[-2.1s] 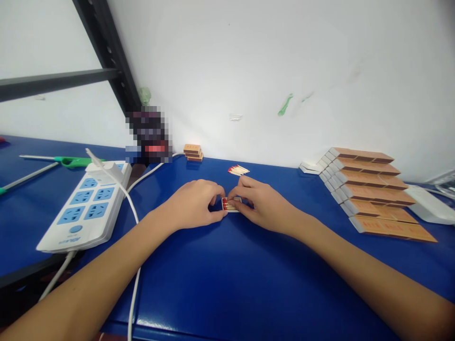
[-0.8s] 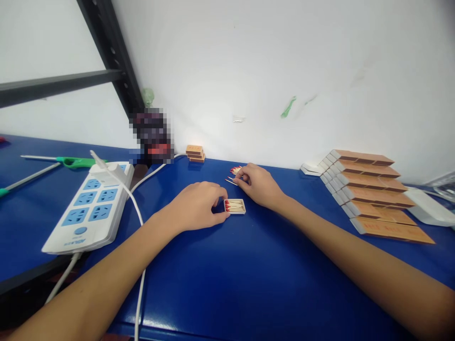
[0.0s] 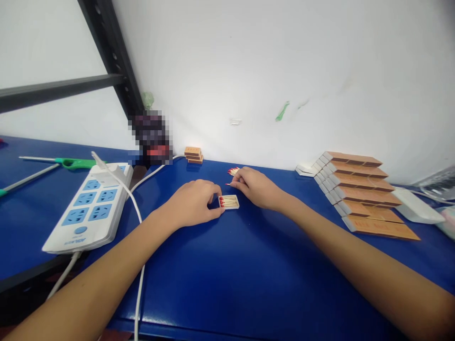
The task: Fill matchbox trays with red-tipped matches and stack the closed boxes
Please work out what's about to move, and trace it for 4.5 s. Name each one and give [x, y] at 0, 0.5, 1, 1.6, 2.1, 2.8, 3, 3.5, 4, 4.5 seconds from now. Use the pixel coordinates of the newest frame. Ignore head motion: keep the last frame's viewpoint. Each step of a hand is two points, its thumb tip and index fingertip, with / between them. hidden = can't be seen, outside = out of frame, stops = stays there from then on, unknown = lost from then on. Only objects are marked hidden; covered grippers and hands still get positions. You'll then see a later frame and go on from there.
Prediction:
white matchbox tray: [229, 202] [231, 204] [235, 207] [236, 207] [237, 210] [238, 210] [238, 210] [238, 210] [238, 210] [234, 205]
few red-tipped matches: [232, 185] [231, 201] [235, 204] [236, 205] [237, 207] [238, 207] hidden hidden hidden hidden
left hand: [222, 209]/[220, 205] [224, 211]/[221, 205] [226, 213]/[225, 207] [228, 214]/[227, 208] [230, 217]/[229, 210] [233, 216]/[228, 211] [233, 216]/[224, 213] [233, 217]/[228, 212] [232, 216]/[228, 210] [228, 213]/[225, 204]
right hand: [232, 183]/[235, 187] [237, 198]/[236, 201] [240, 203]/[239, 203] [241, 206]/[242, 208] [243, 205]/[243, 207] [238, 207]/[239, 206] [237, 207]/[235, 209] [245, 210]/[231, 212] [247, 209]/[232, 210] [241, 215]/[231, 198]

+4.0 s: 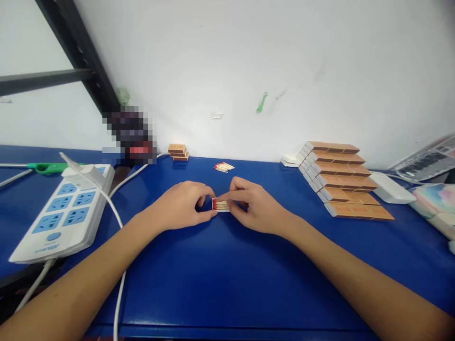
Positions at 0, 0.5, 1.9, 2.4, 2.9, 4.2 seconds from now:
white matchbox tray: [222, 205] [218, 200] [236, 183] [233, 184] [234, 186] hidden
orange matchbox sleeve: [177, 148] [177, 148] [210, 193] [213, 187] [215, 185] [221, 176]
left hand: [216, 211]/[212, 206] [212, 209]/[209, 201] [213, 201]/[209, 193] [217, 197]/[214, 186] [219, 195]/[215, 182] [223, 189]/[211, 175]
right hand: [230, 203]/[216, 206] [224, 209]/[214, 194] [238, 190]/[242, 184] [235, 193]/[238, 184] [236, 197]/[234, 183] [233, 179]/[222, 164]

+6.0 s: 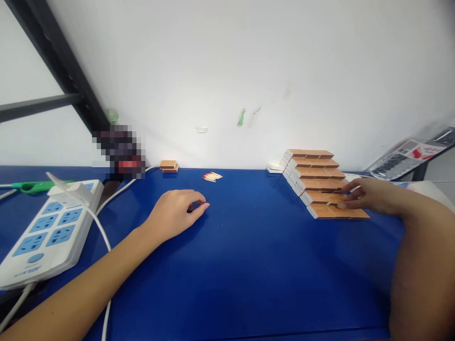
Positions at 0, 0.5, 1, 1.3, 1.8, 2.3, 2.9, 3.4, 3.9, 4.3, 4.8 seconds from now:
white matchbox tray: [274, 167] [274, 167] [269, 165] [202, 200] [199, 207] [213, 225] [222, 227] [222, 222] stops
pile of red-tipped matches: [212, 176] [212, 176] [212, 176] [212, 176] [211, 177] [225, 201] [228, 198] stops
red-tipped match: hidden hidden hidden hidden hidden hidden [230, 212] [229, 207] [230, 208] [222, 217] [222, 223]
left hand: [207, 205]/[205, 207] [202, 203]/[203, 206] [188, 187]/[187, 187] [209, 217]/[204, 191] [203, 216]/[201, 209] [215, 232]/[214, 221] [215, 241]/[213, 229] [215, 234]/[212, 224] [213, 230]/[211, 221] stops
right hand: [340, 203]/[342, 194] [309, 168]/[308, 170] [273, 164]/[271, 166] [213, 203]/[211, 204] [205, 179]/[212, 179] [225, 203]/[227, 196] [234, 211]/[238, 215] [233, 206]/[238, 210] [237, 206]/[242, 210] [231, 215]/[233, 219] [236, 210]/[241, 214]

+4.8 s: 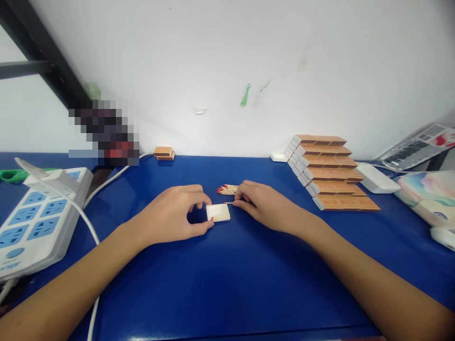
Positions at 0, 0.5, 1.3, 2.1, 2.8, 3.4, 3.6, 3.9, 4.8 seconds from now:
few red-tipped matches: hidden [227, 197] [227, 197] [219, 216] stops
right hand: [235, 201]/[240, 205] [232, 197]/[228, 195] [234, 197]/[235, 200] [228, 209]/[227, 212] [235, 194]/[236, 196] [238, 191]/[239, 192] [241, 190]/[242, 193] stops

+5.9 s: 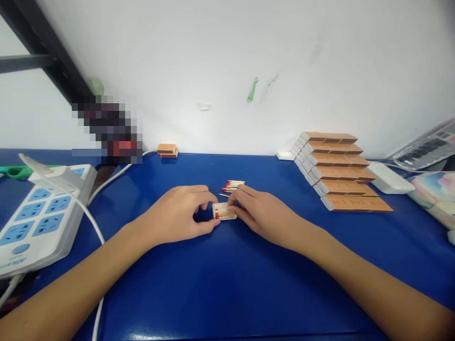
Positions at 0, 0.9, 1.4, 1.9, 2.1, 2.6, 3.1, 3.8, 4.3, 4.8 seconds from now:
white matchbox tray: [225, 211] [225, 212] [227, 223] [226, 217] [226, 217] [223, 209] stops
red-tipped match: [225, 196] [236, 195] [232, 200] [230, 194] [230, 193] [231, 198] [234, 198] hidden hidden hidden
left hand: [216, 219]/[216, 211] [216, 220]/[216, 213] [218, 232]/[216, 222] [216, 228]/[215, 218] [216, 225]/[214, 217] [214, 219]/[214, 212] stops
right hand: [232, 206]/[233, 210] [243, 191]/[238, 195] [237, 203]/[239, 205] [237, 193]/[237, 196] [236, 194]/[238, 198] [239, 193]/[240, 196] [241, 195]/[244, 200] [238, 193]/[236, 194] [237, 193]/[242, 197] [233, 199]/[234, 202]

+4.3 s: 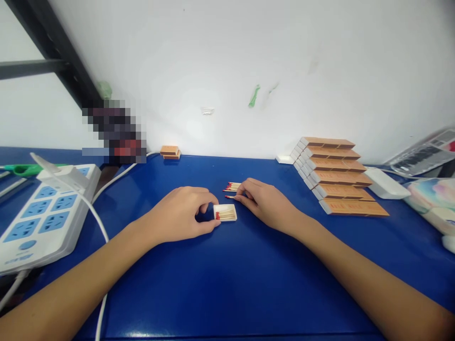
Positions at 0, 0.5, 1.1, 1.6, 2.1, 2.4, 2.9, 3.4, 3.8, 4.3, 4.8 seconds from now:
few red-tipped matches: hidden hidden hidden [233, 196] [233, 196] [233, 197] [225, 209] hidden hidden hidden hidden
right hand: [238, 195]/[242, 199] [234, 201]/[235, 204] [240, 192]/[240, 194] [245, 195]/[249, 199] [237, 198]/[242, 199] [239, 195]/[242, 200] [236, 199]/[237, 202] [239, 193]/[235, 193] [239, 192]/[236, 194] [239, 193]/[241, 195] [240, 193]/[242, 196]

